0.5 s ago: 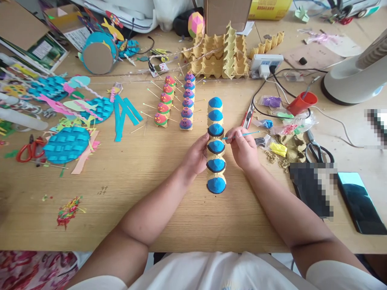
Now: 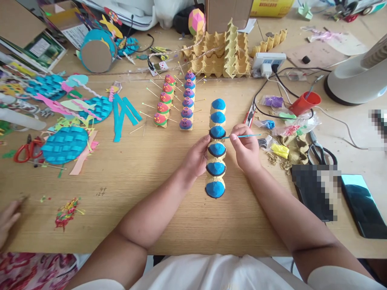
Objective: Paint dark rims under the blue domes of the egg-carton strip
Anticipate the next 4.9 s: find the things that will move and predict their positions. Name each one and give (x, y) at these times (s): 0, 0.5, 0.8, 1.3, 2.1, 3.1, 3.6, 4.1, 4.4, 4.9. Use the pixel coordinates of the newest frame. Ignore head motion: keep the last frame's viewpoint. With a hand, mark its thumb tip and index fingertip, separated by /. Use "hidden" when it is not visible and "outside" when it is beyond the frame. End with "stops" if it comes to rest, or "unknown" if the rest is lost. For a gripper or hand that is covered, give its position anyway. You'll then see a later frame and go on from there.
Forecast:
left hand: (212, 131)/(215, 139) (214, 132)/(217, 136) (215, 133)/(216, 138) (215, 134)/(215, 140) (218, 135)/(212, 144) (217, 133)/(213, 142) (218, 136)/(213, 143) (217, 132)/(212, 142) (216, 133)/(212, 142) (213, 131)/(211, 142)
right hand: (230, 134)/(232, 140) (226, 137)/(230, 140) (224, 140)/(228, 142) (224, 139)/(229, 140) (221, 142)/(227, 145) (223, 139)/(229, 143) stops

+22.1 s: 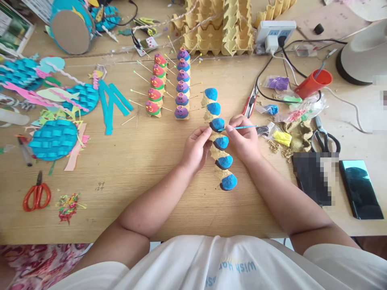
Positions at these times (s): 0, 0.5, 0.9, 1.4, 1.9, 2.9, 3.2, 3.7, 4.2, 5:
egg-carton strip with blue domes: (218, 137) (218, 140) (218, 141) (218, 143) (218, 145) stops
left hand: (213, 124)/(211, 131) (215, 125)/(211, 133) (216, 126)/(211, 134) (216, 127)/(211, 137) (217, 127)/(211, 137) (216, 130)/(213, 137) (218, 131)/(213, 140) stops

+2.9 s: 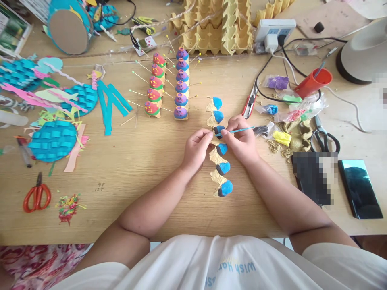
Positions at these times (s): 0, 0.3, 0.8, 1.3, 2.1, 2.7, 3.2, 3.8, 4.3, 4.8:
left hand: (215, 130)/(212, 137) (217, 131)/(212, 140) (219, 130)/(213, 141) (217, 132)/(213, 142) stops

